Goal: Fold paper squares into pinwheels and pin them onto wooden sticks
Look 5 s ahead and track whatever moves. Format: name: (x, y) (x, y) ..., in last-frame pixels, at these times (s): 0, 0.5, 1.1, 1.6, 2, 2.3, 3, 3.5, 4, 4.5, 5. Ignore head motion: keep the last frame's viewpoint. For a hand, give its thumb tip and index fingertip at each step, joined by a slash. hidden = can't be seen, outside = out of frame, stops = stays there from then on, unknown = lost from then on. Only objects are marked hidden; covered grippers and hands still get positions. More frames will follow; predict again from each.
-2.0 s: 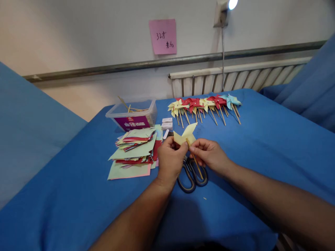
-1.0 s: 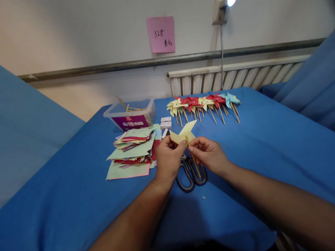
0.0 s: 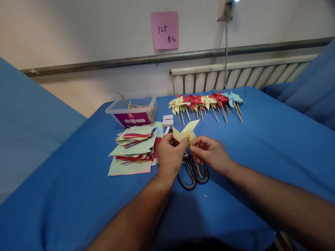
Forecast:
left hand: (187, 138)/(182, 142) (187, 138)/(183, 143) (188, 138)/(183, 141) (188, 139)/(184, 141) (189, 139)/(185, 141) (189, 140)/(185, 141) (191, 140)/(186, 138) (194, 141)/(185, 136) (190, 139)/(180, 133) (190, 138)/(179, 134) (190, 139)/(184, 129)
right hand: (189, 148)/(192, 149) (187, 149)/(192, 150) (188, 149)/(193, 149) (188, 150)/(194, 150) (188, 150)/(195, 151) (189, 150)/(195, 151) (189, 147)/(195, 150) (189, 147)/(195, 151) (186, 150)/(191, 152) (186, 149)/(191, 152) (191, 141)/(194, 144)

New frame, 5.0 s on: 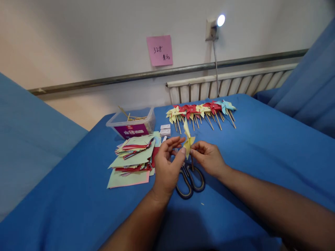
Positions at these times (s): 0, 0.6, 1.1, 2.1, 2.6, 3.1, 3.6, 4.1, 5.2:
yellow paper pinwheel on a wooden stick: (188, 142) (186, 140) (182, 145) (182, 149) (181, 148) (184, 149) (190, 153) (190, 152) (193, 149)
left hand: (185, 148)/(179, 139) (182, 144)/(181, 141) (183, 145)/(179, 143) (185, 147)/(183, 145) (182, 145)/(181, 142) (185, 146)/(185, 144) (191, 151)/(188, 148) (191, 151)/(188, 148) (196, 155)/(191, 145)
right hand: (187, 150)/(190, 153) (183, 154)/(186, 158) (183, 161)/(183, 161) (191, 150)/(191, 146) (193, 145)/(190, 142) (193, 145)/(194, 145) (195, 142)/(195, 146) (196, 138)/(193, 145) (194, 146)/(190, 145)

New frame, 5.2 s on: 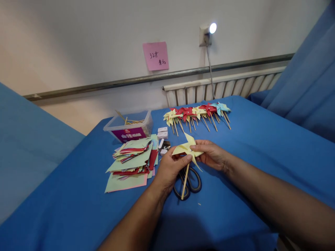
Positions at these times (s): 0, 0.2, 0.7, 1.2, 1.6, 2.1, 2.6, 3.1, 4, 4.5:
yellow paper pinwheel on a wooden stick: (189, 151) (189, 152) (189, 154) (189, 155) (188, 156) (181, 149) (176, 147) (176, 147) (175, 149) (173, 147)
left hand: (192, 157)/(188, 147) (193, 157)/(187, 149) (190, 152)/(186, 151) (183, 148)/(184, 152) (192, 155)/(186, 155) (181, 148)/(177, 150) (176, 146)/(174, 147) (176, 146)/(172, 146) (177, 145)/(174, 145) (175, 144)/(174, 144)
right hand: (190, 148)/(186, 147) (190, 150)/(186, 148) (189, 151)/(185, 149) (189, 152)/(187, 151) (187, 154)/(191, 154) (189, 147)/(185, 153) (181, 164)/(185, 162) (179, 163)/(182, 162) (179, 165)/(181, 166) (177, 163)/(180, 165)

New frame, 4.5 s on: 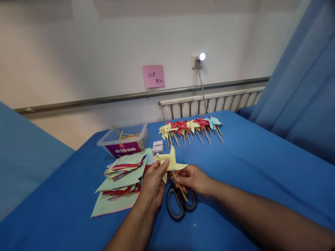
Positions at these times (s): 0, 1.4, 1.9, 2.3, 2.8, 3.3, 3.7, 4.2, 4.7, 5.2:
yellow paper pinwheel on a wooden stick: (170, 162) (163, 160) (199, 123) (222, 119) (220, 120) (222, 121) (222, 121) (222, 120) (224, 122) (224, 122)
left hand: (172, 160)/(171, 160) (165, 158)/(161, 157) (167, 159)/(168, 155) (177, 165)/(175, 161) (179, 166)/(177, 163) (178, 166)/(176, 163) (178, 166)/(176, 164) (179, 166)/(177, 164) (182, 170)/(180, 167) (169, 164)/(170, 161)
right hand: (174, 180)/(177, 182) (172, 185)/(178, 180) (204, 141)/(204, 144) (228, 131)/(227, 134) (225, 131)/(226, 133) (230, 132)/(229, 133) (230, 131)/(230, 132) (232, 130)/(233, 130) (188, 155)/(186, 154) (176, 167)/(178, 170)

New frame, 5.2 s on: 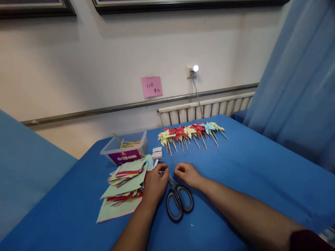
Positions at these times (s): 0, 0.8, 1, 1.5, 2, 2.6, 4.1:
left hand: (169, 169)/(169, 167) (165, 174)/(164, 169) (163, 173)/(164, 169) (163, 169)/(164, 166) (162, 172)/(162, 172) (158, 166)/(159, 163) (142, 170)/(138, 170)
right hand: (175, 172)/(177, 174) (175, 177)/(175, 179) (175, 176)/(174, 179) (174, 177)/(173, 179) (174, 180)/(174, 182) (176, 176)/(177, 178) (176, 178)/(176, 180)

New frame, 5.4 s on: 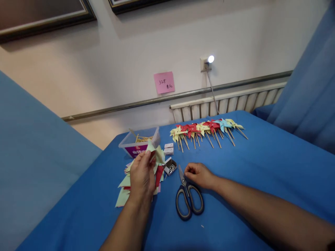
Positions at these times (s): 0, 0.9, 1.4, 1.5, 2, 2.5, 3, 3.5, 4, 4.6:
light green paper square with diagonal cuts: (155, 153) (191, 158) (189, 160) (188, 162) (183, 162) (183, 162) (183, 162) (184, 162) (183, 165) (184, 166)
left hand: (151, 152)/(149, 152) (184, 170)/(189, 169) (179, 160)/(179, 159) (184, 163)/(182, 164) (178, 161)/(173, 166) (177, 159)/(177, 163) (180, 160)/(181, 159) (183, 163)/(183, 161) stops
right hand: (185, 175)/(186, 176) (198, 150)/(189, 153) (191, 160)/(188, 157) (190, 162)/(187, 159) (192, 161)/(193, 164) (190, 162)/(195, 167) (191, 161)/(196, 167) (192, 158)/(196, 163) stops

